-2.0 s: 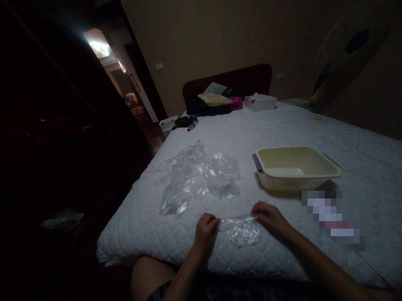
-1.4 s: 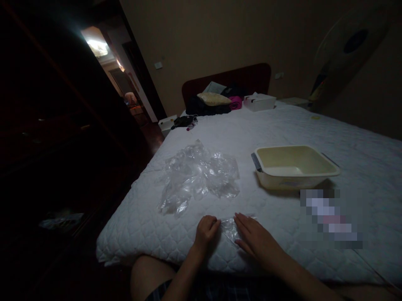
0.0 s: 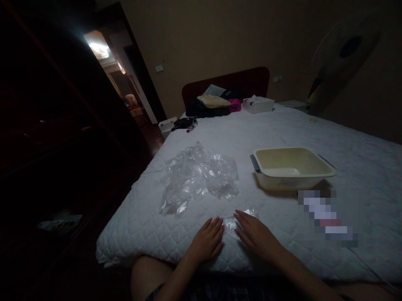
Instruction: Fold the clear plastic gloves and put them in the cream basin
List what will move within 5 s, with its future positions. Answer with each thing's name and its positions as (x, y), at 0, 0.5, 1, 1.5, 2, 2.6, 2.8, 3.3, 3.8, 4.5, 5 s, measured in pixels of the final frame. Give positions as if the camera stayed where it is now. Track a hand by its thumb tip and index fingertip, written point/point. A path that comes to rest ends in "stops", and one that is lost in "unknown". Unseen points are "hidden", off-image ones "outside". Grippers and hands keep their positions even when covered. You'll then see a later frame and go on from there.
left hand: (223, 244)/(226, 227) (223, 244)/(226, 228) (222, 243)/(226, 228) (222, 239)/(224, 226) (221, 228)/(223, 223) (222, 222)/(224, 220) (222, 223)/(224, 221) (219, 223)/(222, 216) stops
right hand: (238, 232)/(233, 217) (249, 241)/(241, 222) (264, 217)/(258, 210) (254, 214)/(252, 209) (252, 216)/(250, 213) (249, 212)/(250, 208) (252, 210)/(251, 208) (252, 212)/(252, 208) (250, 212)/(250, 207) (251, 213)/(253, 217) (249, 214)/(254, 217)

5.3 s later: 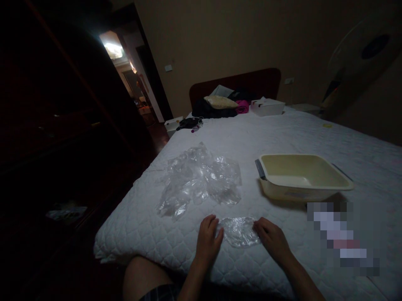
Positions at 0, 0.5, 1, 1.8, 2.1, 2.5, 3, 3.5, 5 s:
clear plastic glove: (239, 231) (240, 229) (240, 230) (239, 231) (241, 229) (243, 231) (242, 231) (243, 232) (234, 239)
left hand: (220, 229)/(219, 219) (222, 228)/(222, 225) (222, 228)/(221, 213) (223, 228)/(219, 221) (223, 227)/(223, 228) (224, 232)/(227, 235) (224, 230)/(226, 232) (224, 232)/(227, 229) (219, 259)/(224, 238)
right hand: (254, 223)/(257, 234) (258, 226)/(254, 214) (256, 227)/(252, 212) (256, 228)/(254, 225) (256, 227)/(255, 227) (256, 228)/(255, 224) (252, 225)/(251, 219) (256, 224)/(257, 226) (244, 262)/(240, 238)

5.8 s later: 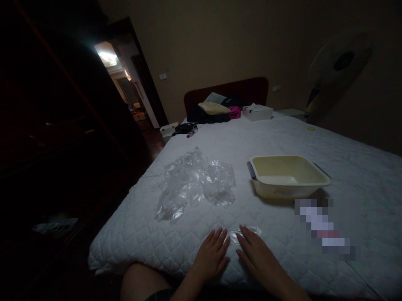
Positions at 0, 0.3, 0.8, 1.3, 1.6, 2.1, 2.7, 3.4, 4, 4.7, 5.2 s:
clear plastic glove: (234, 237) (232, 237) (238, 234) (241, 226) (232, 225) (234, 241) (233, 240) (231, 237) (231, 225) stops
left hand: (227, 259)/(230, 239) (227, 258)/(230, 238) (227, 258)/(231, 240) (226, 257)/(229, 238) (228, 258)/(227, 239) (222, 253)/(228, 244) (231, 248)/(235, 242) (227, 244)/(231, 238) (225, 234)/(229, 237) (224, 233)/(228, 231) (229, 235)/(234, 226)
right hand: (237, 254)/(233, 234) (236, 258)/(231, 235) (252, 253)/(245, 232) (260, 237)/(261, 217) (247, 245)/(234, 232) (246, 245)/(237, 241) (244, 246)/(234, 237) (243, 244)/(235, 235) (235, 229)/(235, 236) (236, 227)/(236, 230) (236, 227)/(236, 231)

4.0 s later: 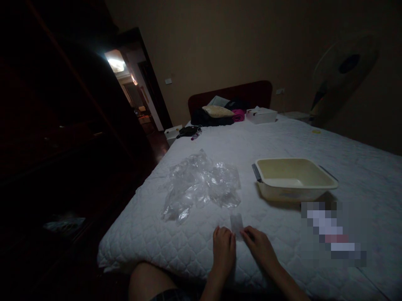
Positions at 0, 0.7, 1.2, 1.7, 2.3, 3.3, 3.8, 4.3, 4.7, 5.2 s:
clear plastic glove: (237, 227) (236, 228) (238, 226) (237, 224) (242, 229) (249, 235) (246, 228) (277, 186) (272, 178) (267, 184)
left hand: (231, 236)/(235, 239) (230, 235)/(235, 233) (235, 237)/(240, 228) (235, 236)/(238, 227) (240, 233)/(238, 229) (249, 236)/(247, 240) (246, 231)/(245, 234) (225, 219)/(225, 212) (222, 217)/(223, 214) unknown
right hand: (241, 231)/(242, 238) (242, 229)/(242, 232) (243, 229)/(242, 234) (249, 242)/(239, 231) (249, 223)/(244, 224) (249, 220)/(249, 221) (250, 225)/(250, 225) (281, 181)/(280, 181) (270, 171)/(270, 172) (259, 176)/(260, 176)

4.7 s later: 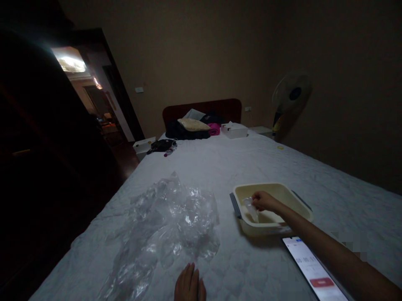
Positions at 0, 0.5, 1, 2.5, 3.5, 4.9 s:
clear plastic glove: hidden hidden hidden (224, 298) outside outside
right hand: (249, 200)/(249, 200) (238, 204)/(239, 203) (240, 203)/(242, 204) (247, 286)/(245, 276) outside (238, 289)/(239, 283)

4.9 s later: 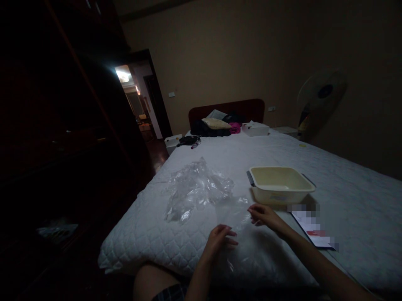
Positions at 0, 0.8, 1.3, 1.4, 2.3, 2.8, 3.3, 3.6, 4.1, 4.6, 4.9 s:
clear plastic glove: (242, 234) (243, 236) (235, 238) (235, 239) (245, 233) (246, 227) stops
left hand: (230, 227)/(231, 229) (225, 242)/(221, 241) (221, 226)/(223, 215) (222, 228)/(224, 216) (224, 233)/(223, 218) (223, 233)/(223, 217) (221, 240)/(225, 230) (223, 246)/(228, 238) stops
right hand: (248, 209)/(249, 212) (244, 209)/(241, 203) (240, 221)/(238, 211) (241, 226)/(240, 214) (257, 209)/(254, 206) (239, 248)/(229, 242) (238, 252)/(230, 247) (238, 249)/(232, 246) (241, 253)/(233, 250) (239, 253)/(232, 250) (238, 248)/(234, 247)

